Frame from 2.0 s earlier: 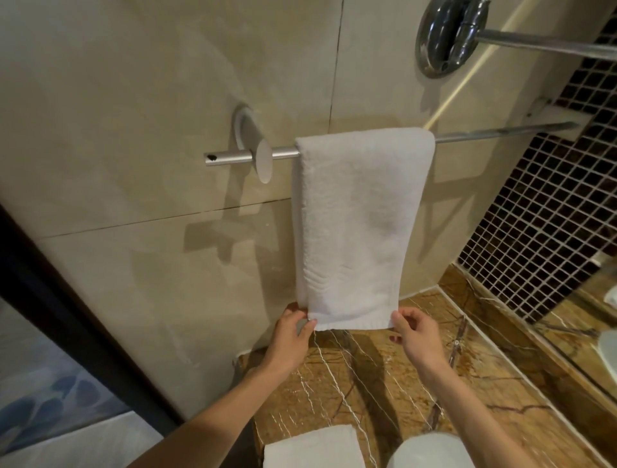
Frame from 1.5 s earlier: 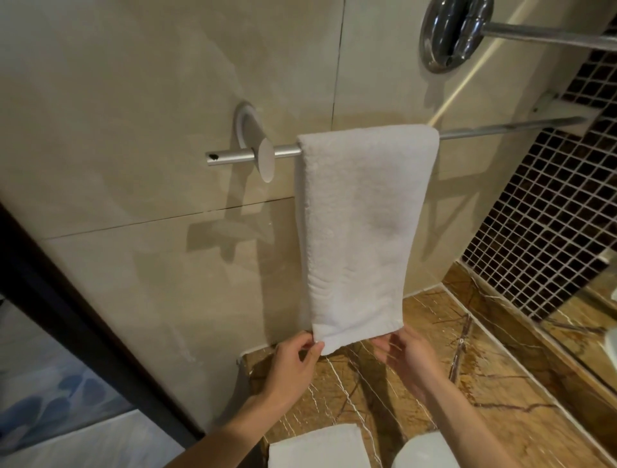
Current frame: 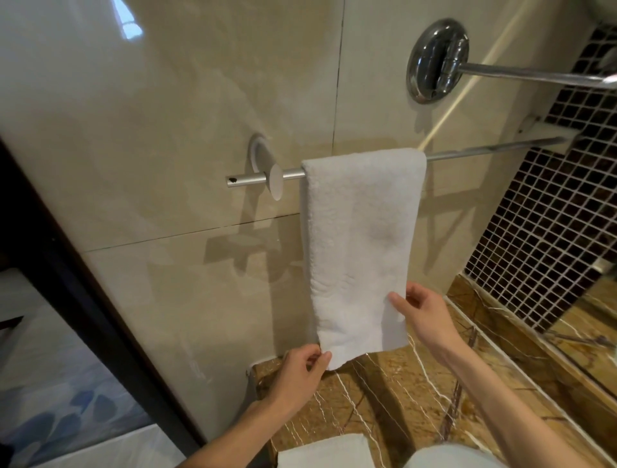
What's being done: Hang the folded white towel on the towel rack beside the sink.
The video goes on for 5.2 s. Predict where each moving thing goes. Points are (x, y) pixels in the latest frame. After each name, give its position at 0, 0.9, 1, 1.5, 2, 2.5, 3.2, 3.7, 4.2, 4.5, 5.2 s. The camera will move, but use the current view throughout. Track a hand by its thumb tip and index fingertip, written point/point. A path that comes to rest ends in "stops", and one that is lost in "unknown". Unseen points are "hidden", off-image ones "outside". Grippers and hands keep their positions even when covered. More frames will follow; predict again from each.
folded white towel: (362, 253) (366, 254) (366, 253) (366, 254) (365, 255) (364, 253) (360, 250) (361, 254) (372, 246) (394, 241) (458, 221)
left hand: (330, 352)/(327, 368) (336, 368)/(335, 369) (334, 368)/(333, 373) (336, 368)/(327, 388) (334, 360)/(308, 330) (334, 353)/(331, 343) (329, 347)/(334, 343) (325, 344)/(328, 340) (334, 333)/(340, 334) (358, 328)/(363, 327) (413, 293)/(409, 299)
right hand: (389, 293)/(387, 293) (387, 297)/(384, 313) (385, 298)/(381, 310) (384, 305)/(381, 304) (385, 304)/(381, 311) (388, 308)/(384, 311) (393, 215)/(389, 195) (322, 150)/(341, 176) (347, 149)/(359, 170) (383, 145)/(389, 163) (483, 133)/(467, 149)

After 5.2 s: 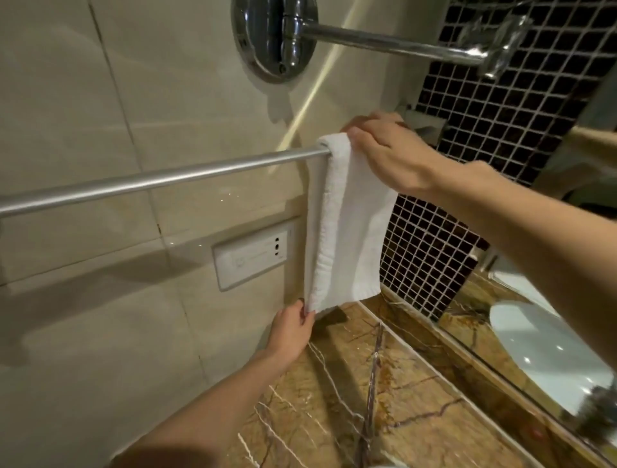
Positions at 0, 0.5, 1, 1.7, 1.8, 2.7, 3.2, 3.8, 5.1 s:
folded white towel: (349, 224) (379, 213) (378, 217) (382, 226) stops
left hand: (313, 311)/(310, 319) (342, 292)/(341, 297) (344, 291)/(338, 286) (273, 352)/(272, 322) (255, 380)/(258, 351) outside outside outside unknown
right hand: (352, 123)/(340, 143) (383, 130)/(377, 137) (388, 122)/(380, 120) (373, 310)/(385, 261) (362, 361)/(372, 309) outside outside outside unknown

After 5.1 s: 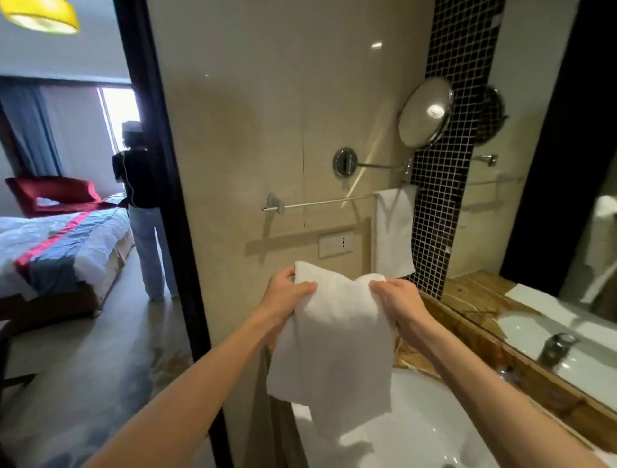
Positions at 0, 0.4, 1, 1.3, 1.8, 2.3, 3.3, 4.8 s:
folded white towel: (337, 343) (338, 273) (345, 188) (332, 191) (327, 232) (323, 254) (319, 256) (333, 264)
left hand: (318, 288)/(315, 276) (289, 205)/(296, 182) (297, 112)/(299, 91) (297, 126)/(298, 108) (293, 173)/(291, 170) (307, 193)/(300, 190) (307, 192)/(310, 185) (309, 303)/(308, 305)
right hand: (370, 289)/(371, 300) (355, 191)/(353, 201) (354, 84)/(351, 86) (346, 106)/(344, 109) (333, 163)/(335, 166) (329, 187)/(335, 192) (313, 195)/(313, 199) (308, 189)/(312, 197)

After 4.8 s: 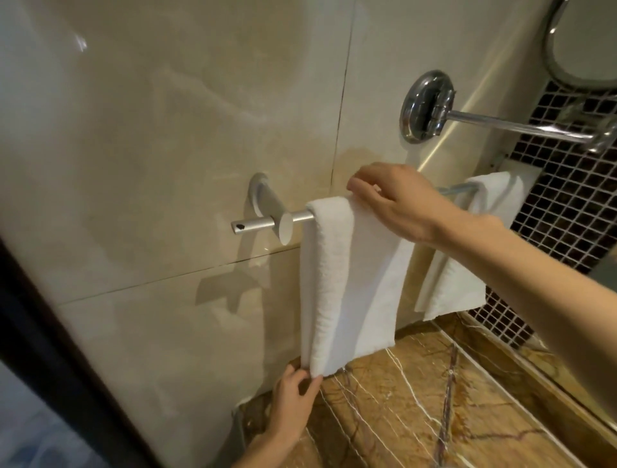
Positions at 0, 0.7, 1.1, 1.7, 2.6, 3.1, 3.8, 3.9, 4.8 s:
folded white towel: (354, 285) (348, 278) (348, 279) (348, 278) (351, 277) (354, 274) (343, 274) (342, 272) (339, 280)
left hand: (321, 378)/(319, 383) (315, 380)/(317, 392) (321, 380)/(301, 366) (322, 380)/(318, 372) (318, 379)/(319, 376) (319, 386)/(321, 382) (399, 382)/(380, 378) (407, 364)/(387, 359) (400, 376)/(399, 367)
right hand: (350, 179)/(354, 195) (350, 214)/(348, 191) (351, 214)/(349, 194) (351, 215)/(355, 197) (372, 212)/(382, 177) (378, 338)/(373, 317) (382, 370)/(382, 369) (384, 376)/(383, 377) (416, 382)/(416, 377)

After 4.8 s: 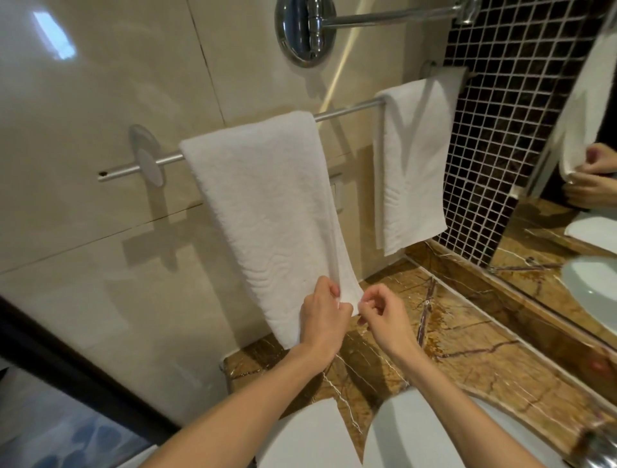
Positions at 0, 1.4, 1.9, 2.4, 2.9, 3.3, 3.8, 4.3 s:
folded white towel: (272, 224) (283, 222) (282, 222) (282, 224) (285, 226) (291, 222) (305, 219) (304, 216)
left hand: (344, 303)/(338, 295) (283, 331)/(293, 336) (277, 325)/(287, 329) (275, 329)/(282, 328) (277, 335)/(266, 331) (275, 325)/(279, 331) (275, 316)/(278, 322) (276, 314)/(276, 315)
right hand: (361, 306)/(359, 302) (356, 298)/(351, 302) (351, 303)/(345, 304) (351, 303)/(344, 309) (353, 301)/(349, 301) (352, 300)/(346, 304) (348, 291)/(343, 295) (345, 284)/(345, 278)

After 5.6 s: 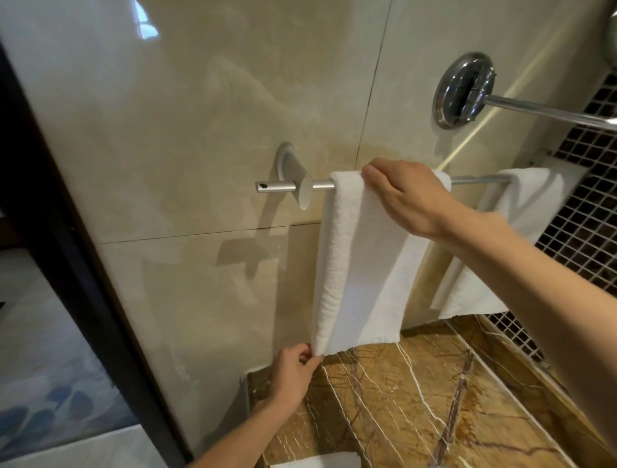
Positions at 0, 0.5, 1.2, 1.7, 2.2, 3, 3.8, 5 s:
folded white towel: (371, 263) (368, 262) (390, 260) (419, 254) (423, 252) (426, 258) stops
left hand: (323, 358)/(322, 354) (325, 355)/(324, 350) (343, 345)/(340, 338) (370, 333)/(368, 331) (373, 328)/(372, 326) (339, 405)/(348, 370) outside outside
right hand: (363, 164)/(373, 189) (367, 170)/(376, 181) (410, 173)/(416, 188) (454, 172)/(450, 177) (461, 175)/(452, 179) (392, 398)/(400, 350) outside outside

